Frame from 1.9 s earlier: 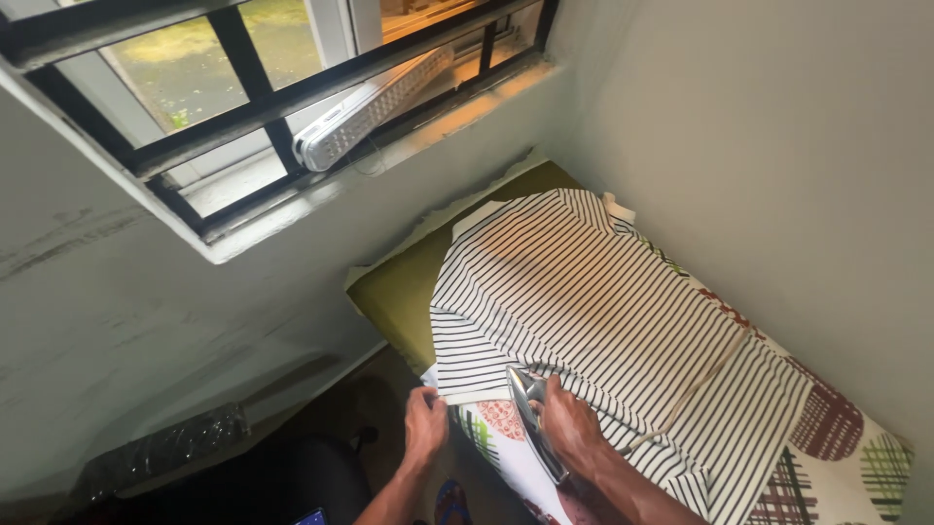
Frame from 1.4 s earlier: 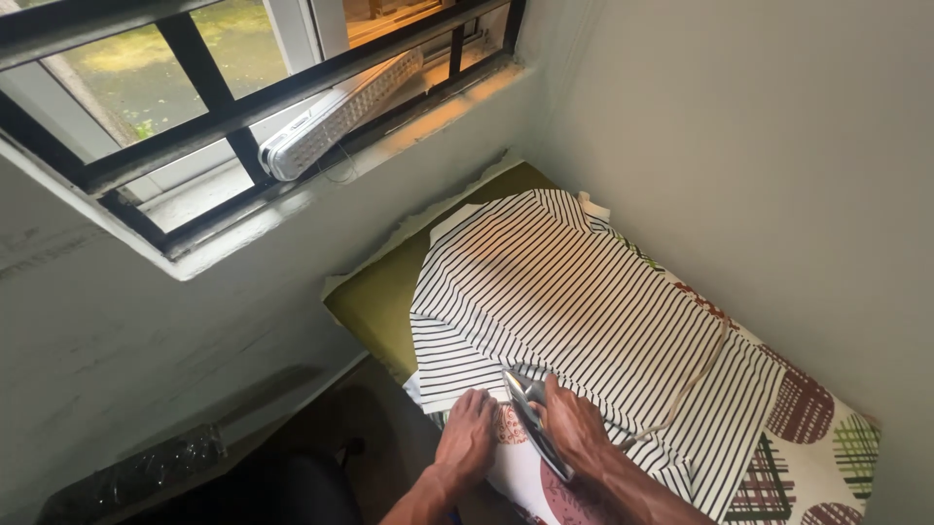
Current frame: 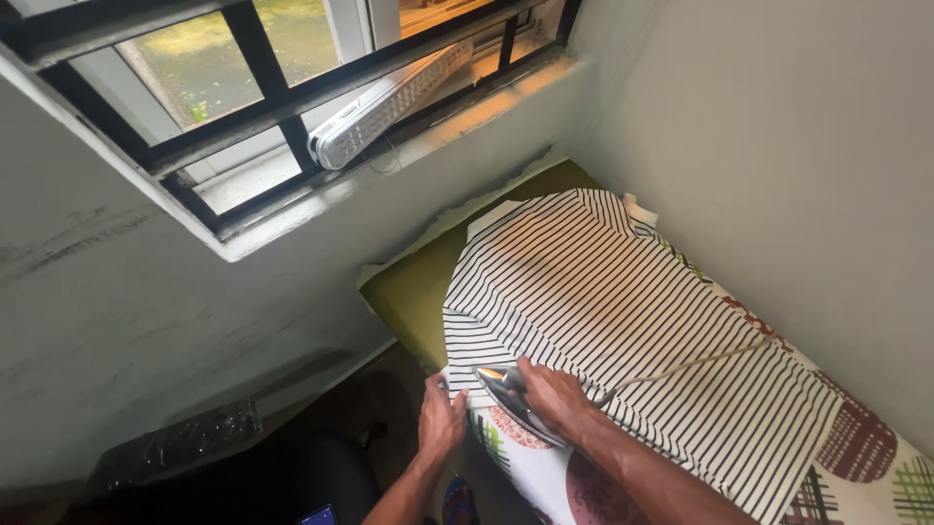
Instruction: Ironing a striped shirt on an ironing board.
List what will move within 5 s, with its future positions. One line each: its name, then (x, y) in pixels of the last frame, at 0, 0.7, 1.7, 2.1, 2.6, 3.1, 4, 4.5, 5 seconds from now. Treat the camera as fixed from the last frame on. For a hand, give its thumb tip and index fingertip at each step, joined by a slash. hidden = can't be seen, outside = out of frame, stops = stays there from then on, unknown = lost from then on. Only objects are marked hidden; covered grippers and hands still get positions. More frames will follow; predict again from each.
gray clothes iron: (514, 404) (531, 408) (554, 426) (579, 443) (529, 410) (507, 393) (489, 372) (478, 358) (467, 357)
left hand: (465, 389)/(443, 373) (460, 393)/(451, 390) (461, 392)/(452, 387) (460, 388)/(452, 388) (464, 393)/(457, 389) (462, 392)/(463, 401) (460, 395)/(459, 409) (463, 397)/(464, 410) (463, 400)/(463, 416)
right hand: (520, 393)/(526, 376) (545, 365)/(536, 390) (570, 413)/(575, 397) (577, 422)/(592, 415) (543, 402)/(544, 391) (514, 380)/(522, 365) (493, 354)/(509, 347) (482, 341)/(492, 331) (476, 339)/(481, 330)

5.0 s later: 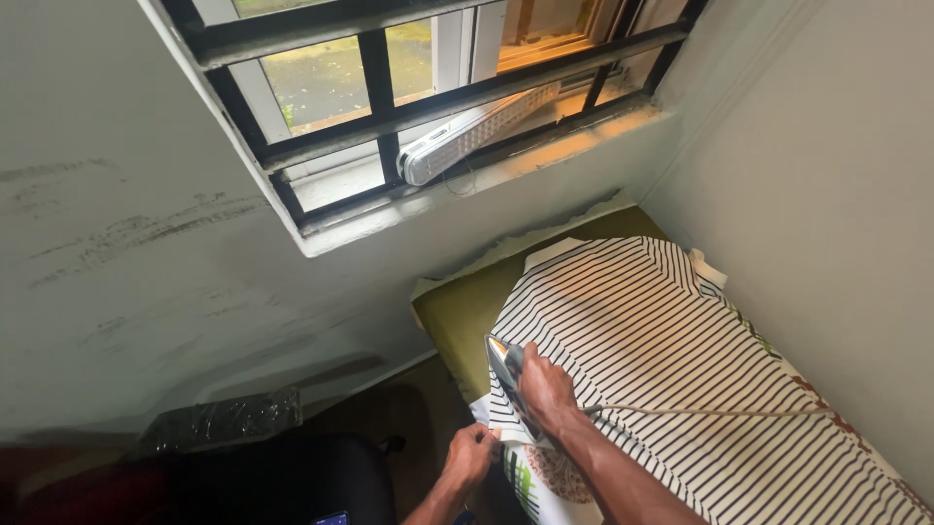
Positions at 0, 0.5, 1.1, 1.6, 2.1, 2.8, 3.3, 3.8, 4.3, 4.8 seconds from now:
gray clothes iron: (515, 386) (512, 413) (515, 437) (541, 459) (529, 418) (551, 437) (598, 483) (591, 480) (552, 448) (543, 447)
white shirt with black stripes: (683, 376) (686, 380) (696, 394) (696, 394) (689, 389) (683, 393) (680, 406) (676, 412) (678, 401) (683, 401)
left hand: (501, 429)/(498, 445) (481, 422)/(493, 434) (456, 423)/(461, 408) (473, 413)/(466, 407) (494, 418)/(492, 429) (491, 419)/(489, 430) (510, 416)/(504, 424) (499, 414)/(503, 423) (486, 415)/(497, 431) (485, 416)/(499, 429)
right hand: (526, 371)/(533, 362) (522, 403)/(528, 386) (534, 423)/(533, 410) (569, 450)/(567, 439) (543, 409)/(551, 393) (567, 428)/(572, 413) (623, 473)/(626, 464) (609, 469)/(609, 451) (570, 452)/(569, 428) (569, 441)/(558, 421)

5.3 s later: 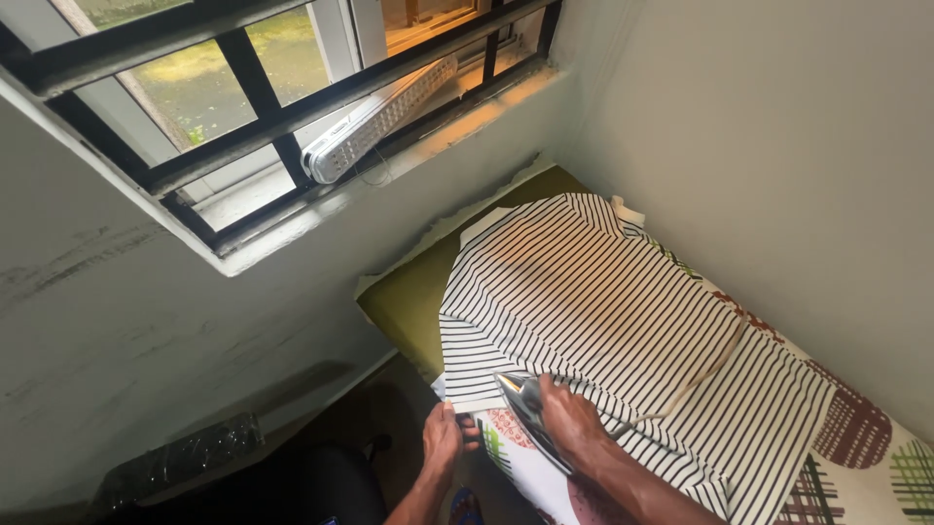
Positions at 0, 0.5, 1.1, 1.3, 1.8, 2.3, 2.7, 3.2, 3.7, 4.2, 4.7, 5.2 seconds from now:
gray clothes iron: (530, 419) (505, 419) (516, 407) (528, 414) (573, 451) (681, 449) (765, 446) outside (906, 496) (872, 498) (884, 504) (884, 504)
white shirt with black stripes: (626, 340) (620, 345) (618, 347) (620, 349) (607, 348) (600, 338) stops
left hand: (447, 402)/(465, 411) (451, 403)/(461, 413) (462, 400)/(465, 409) (461, 402)/(464, 407) (466, 406)/(471, 420) (550, 415)/(540, 423) (668, 428)/(652, 416) (787, 473)/(773, 453) (770, 485)/(769, 459) (695, 461)/(693, 440) (599, 438)/(594, 417) (477, 416)/(486, 386)
right hand: (555, 405)/(549, 393) (523, 403)/(520, 391) (536, 390)/(535, 381) (552, 392)/(546, 383) (568, 421)/(586, 417) (674, 426)/(696, 426) (753, 429)/(768, 429) (911, 472)/(921, 482) (872, 482)/(872, 491) (839, 496)/(861, 517) (742, 489)/(747, 495) (673, 503)/(694, 485)

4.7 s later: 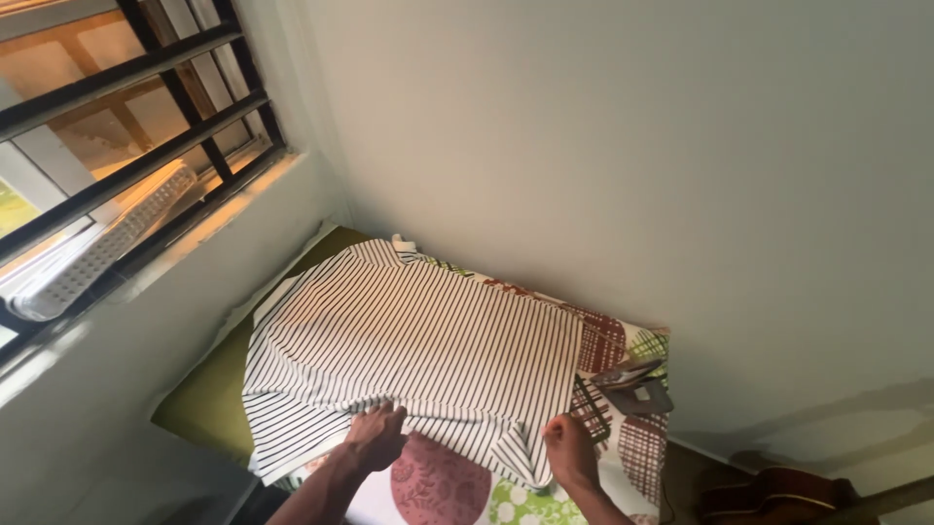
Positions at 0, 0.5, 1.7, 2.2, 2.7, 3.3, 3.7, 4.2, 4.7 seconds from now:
white shirt with black stripes: (416, 356) (416, 356) (423, 352) (429, 345) (433, 347) (445, 348) stops
left hand: (404, 440)/(399, 423) (299, 474)/(304, 440) (260, 404)/(267, 396) (262, 367)/(266, 360) (295, 308)/(298, 305) (278, 330)/(273, 313) (255, 334)/(254, 333) (252, 315)/(257, 315) (251, 320)/(257, 323)
right hand: (542, 429)/(550, 432) (486, 469)/(498, 444) (385, 430)/(388, 416) (342, 410)/(344, 377) (350, 352)/(353, 351) (368, 325)/(386, 326) (376, 317)/(384, 316) (353, 303)/(369, 309) (357, 292)/(365, 295)

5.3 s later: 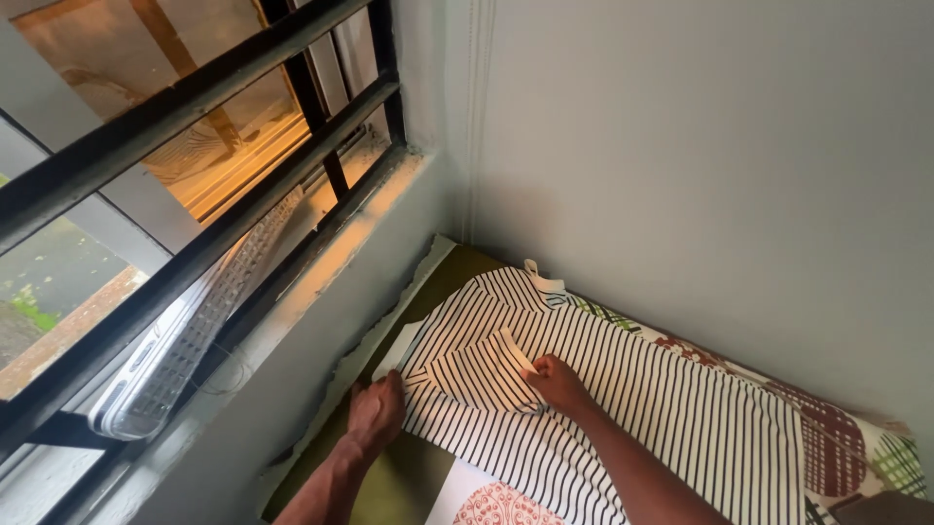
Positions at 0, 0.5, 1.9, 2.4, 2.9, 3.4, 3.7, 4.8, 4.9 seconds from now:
white shirt with black stripes: (604, 416) (610, 414) (597, 427) (628, 444) (612, 433) (636, 443) (636, 446) (598, 428) (597, 431)
left hand: (396, 378)/(399, 391) (393, 389)/(393, 400) outside/(591, 523) outside outside outside outside (452, 440)/(455, 436) (441, 428)/(443, 424)
right hand: (523, 373)/(531, 370) (522, 363)/(529, 363) outside outside outside outside outside outside outside

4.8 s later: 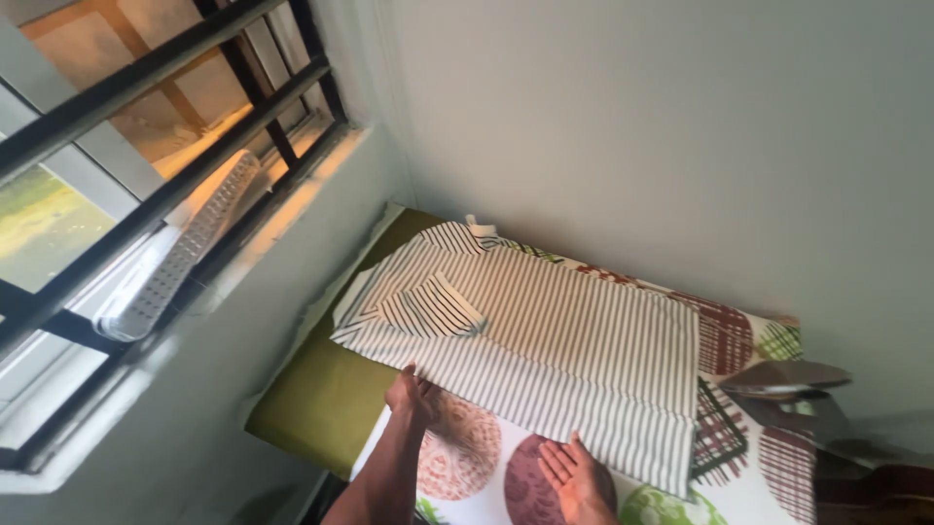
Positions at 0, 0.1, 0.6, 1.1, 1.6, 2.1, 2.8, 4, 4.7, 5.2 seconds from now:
white shirt with black stripes: (534, 343) (534, 346) (529, 335) (536, 346) (517, 358) (517, 363) (501, 356) (532, 363) (530, 358) (553, 366)
left hand: (408, 366)/(413, 366) (398, 358)/(402, 358) (391, 342)/(402, 343) (358, 345)/(368, 339) (328, 371)/(337, 363) (314, 371)/(323, 372) (417, 391)/(419, 400) (617, 456)/(616, 456) (668, 479)/(669, 473) unknown
right hand: (575, 436)/(560, 445) (580, 435)/(563, 442) (501, 386)/(481, 401) (516, 402)/(517, 414) (504, 425)/(500, 434) (504, 433)/(481, 452) (569, 425)/(562, 430) (691, 489)/(689, 476) (681, 432)/(682, 432) (694, 457)/(692, 438)

